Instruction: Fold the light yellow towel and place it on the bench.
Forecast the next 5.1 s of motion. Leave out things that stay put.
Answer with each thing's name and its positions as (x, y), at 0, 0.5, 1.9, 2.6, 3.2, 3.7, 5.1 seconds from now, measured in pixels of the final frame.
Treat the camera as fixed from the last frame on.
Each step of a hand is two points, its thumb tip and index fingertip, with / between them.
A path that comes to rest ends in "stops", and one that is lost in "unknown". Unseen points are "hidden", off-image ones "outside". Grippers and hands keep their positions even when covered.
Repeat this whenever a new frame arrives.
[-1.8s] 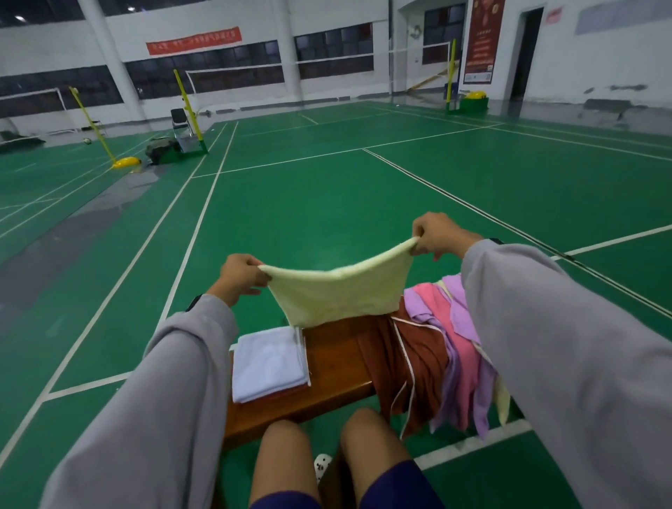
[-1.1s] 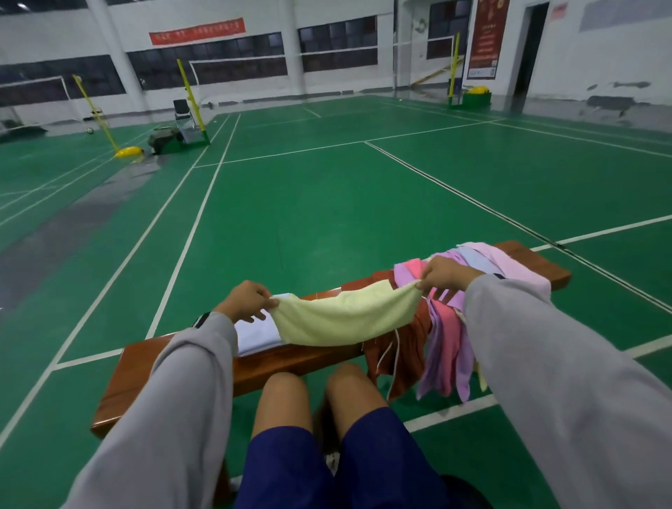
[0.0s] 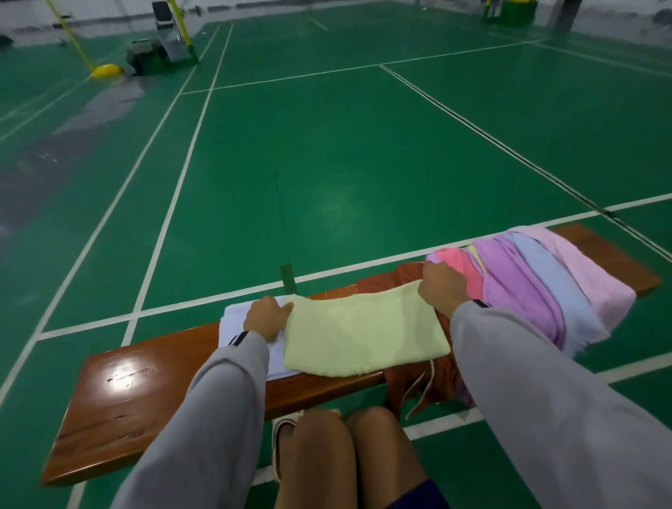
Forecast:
light yellow towel: (362, 333) (350, 339) (410, 326) (404, 299) (311, 323) (231, 322) (236, 331)
left hand: (290, 303)/(277, 320) (311, 339)/(297, 330) (373, 326)/(362, 329) (391, 279)/(386, 275) (287, 300)/(290, 301) (230, 344)/(230, 333) (250, 330)/(246, 305)
right hand: (433, 285)/(429, 287) (341, 315)/(345, 318) (419, 311)/(429, 309) (409, 271)/(419, 298) (335, 288)/(336, 293) (278, 320)/(284, 318) (258, 329)/(267, 300)

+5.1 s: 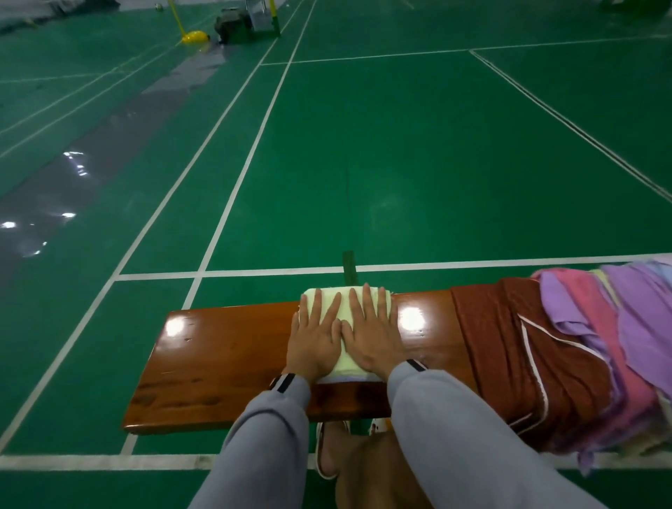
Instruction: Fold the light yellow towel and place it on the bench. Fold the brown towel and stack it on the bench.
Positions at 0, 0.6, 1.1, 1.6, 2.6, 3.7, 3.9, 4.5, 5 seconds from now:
light yellow towel: (344, 325) (349, 333) (360, 346) stops
brown towel with orange trim: (551, 357) (551, 357) (530, 369) (535, 356) (517, 359) (471, 305) (459, 298) (472, 283) (474, 277)
left hand: (336, 320)/(333, 292) (363, 325)/(358, 301) (505, 367)/(493, 366) (515, 344)/(513, 370) (512, 357)/(508, 358) (478, 225)/(470, 223) (433, 246)/(407, 240) (396, 195)/(392, 195) (387, 232)/(375, 235)
right hand: (344, 321)/(355, 291) (372, 328)/(372, 306) (530, 384)/(521, 351) (523, 365)/(527, 363) (538, 367)/(551, 355) (508, 229)/(496, 235) (519, 207)/(521, 215) (587, 142)/(584, 145) (602, 125)/(620, 129)

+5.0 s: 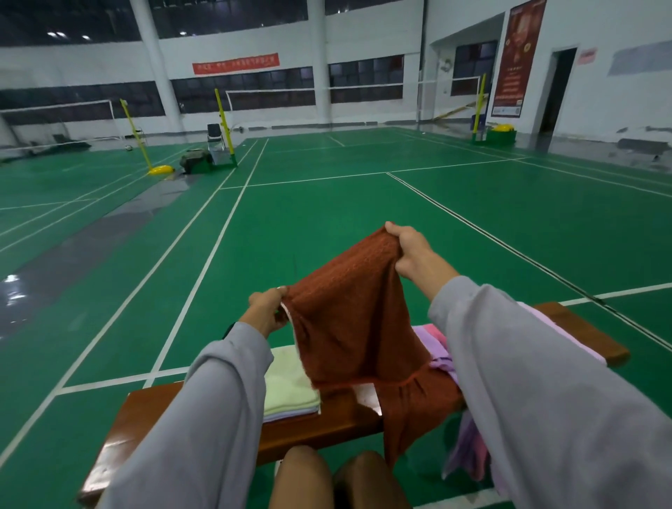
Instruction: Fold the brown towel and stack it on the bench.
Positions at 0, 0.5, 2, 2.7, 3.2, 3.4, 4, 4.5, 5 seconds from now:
brown towel with orange trim: (352, 317) (328, 308) (325, 297) (348, 297) (366, 269) (370, 269) (401, 394) (396, 380) (387, 373)
left hand: (292, 293)/(287, 296) (299, 266)/(299, 259) (247, 249)/(245, 248) (261, 258)/(270, 255) (292, 234)/(299, 236) (294, 248)/(303, 249) (321, 402)/(327, 402) (318, 362)/(317, 374) (317, 349)/(315, 351)
right hand: (378, 230)/(383, 231) (373, 231)/(368, 232) (407, 229)/(400, 235) (425, 235)/(417, 235) (444, 213)/(438, 217) (451, 222)/(446, 225) (501, 387)/(492, 381) (473, 340)/(464, 343) (453, 324)/(446, 324)

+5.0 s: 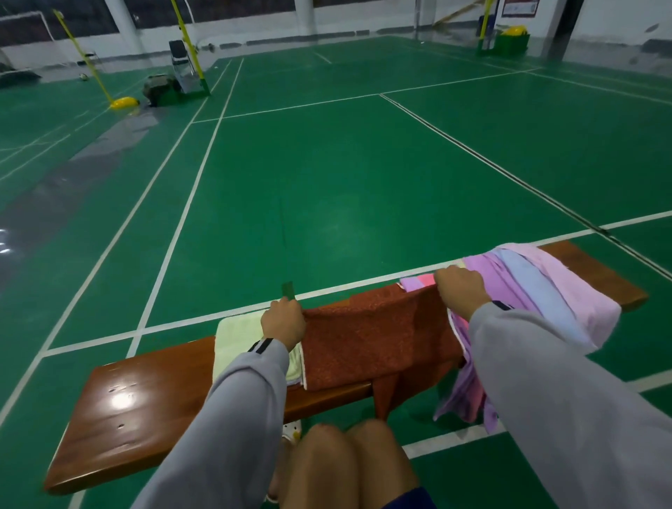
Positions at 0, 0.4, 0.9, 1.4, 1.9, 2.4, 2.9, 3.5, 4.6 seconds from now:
brown towel with orange trim: (376, 338) (370, 344) (371, 344) (381, 336) (414, 333) (411, 334) (414, 334) (415, 329) (308, 325)
left hand: (295, 314)/(294, 316) (329, 332)/(317, 316) (335, 329)/(325, 327) (347, 319)/(343, 323) (389, 306)/(388, 305) (397, 302)/(389, 306) (408, 290)/(394, 279) (410, 314)/(373, 323) (295, 323)/(291, 330)
right hand: (452, 280)/(444, 279) (416, 299)/(405, 290) (364, 330)/(366, 324) (334, 343)/(345, 329) (377, 336)/(385, 321) (406, 347)/(398, 332) (431, 330)/(431, 328) (432, 322)/(447, 324) (324, 310)/(334, 314)

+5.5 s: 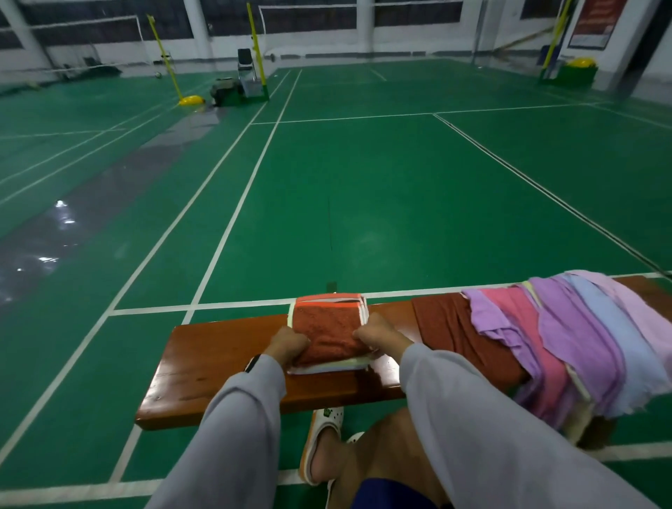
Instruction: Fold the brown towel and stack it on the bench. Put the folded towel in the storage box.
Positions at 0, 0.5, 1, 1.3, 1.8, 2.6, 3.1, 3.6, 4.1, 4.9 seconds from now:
light yellow towel: (329, 365) (329, 365) (329, 365) (329, 365) (331, 368) (363, 339) (336, 275) (276, 172) outside hidden
brown towel with orange trim: (329, 330) (330, 328) (327, 326) (328, 328) (331, 334) (357, 294) (332, 238) (268, 145) outside hidden
folded light blue towel: (330, 369) (330, 369) (330, 369) (330, 369) (328, 370) (371, 372) (337, 285) (270, 154) outside hidden
left hand: (304, 340)/(301, 341) (321, 319)/(321, 297) (328, 334)/(326, 310) (331, 324)/(324, 304) (325, 323)/(315, 337) (343, 286)/(338, 292) (314, 230)/(318, 244) (251, 135)/(256, 158) outside unknown
right hand: (357, 335)/(359, 331) (337, 331)/(342, 305) (333, 334)/(337, 310) (333, 328)/(339, 306) (333, 328)/(343, 334) (365, 293)/(368, 298) (335, 233)/(341, 243) (272, 135)/(279, 151) outside unknown

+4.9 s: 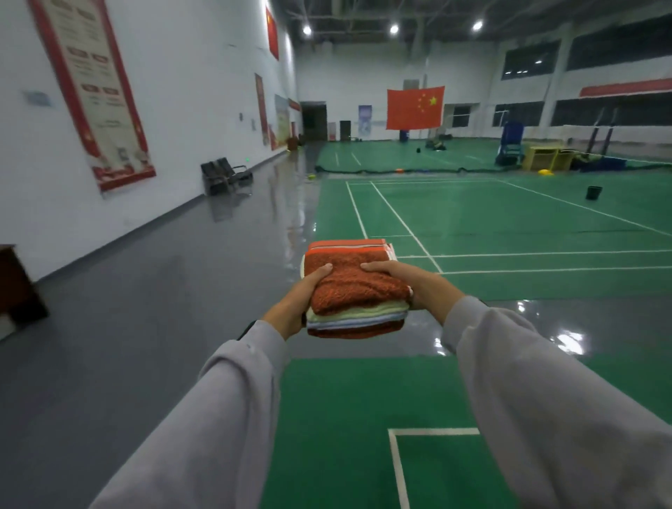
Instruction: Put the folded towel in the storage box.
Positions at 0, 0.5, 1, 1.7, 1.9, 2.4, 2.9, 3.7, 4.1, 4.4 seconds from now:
light yellow towel: (357, 312) (204, 258) (136, 228) (21, 223) outside outside outside outside outside outside
brown towel with orange trim: (354, 277) (195, 226) (126, 200) (6, 201) outside outside outside outside outside outside
folded light blue towel: (357, 322) (204, 264) (137, 235) (23, 234) outside outside outside outside outside outside
left hand: (335, 268)/(337, 278) (177, 217)/(182, 230) (108, 192)/(112, 204) outside outside outside outside outside outside outside
right hand: (359, 272)/(362, 282) (198, 221)/(206, 232) (129, 195)/(136, 206) (10, 193)/(14, 206) outside outside outside outside outside outside

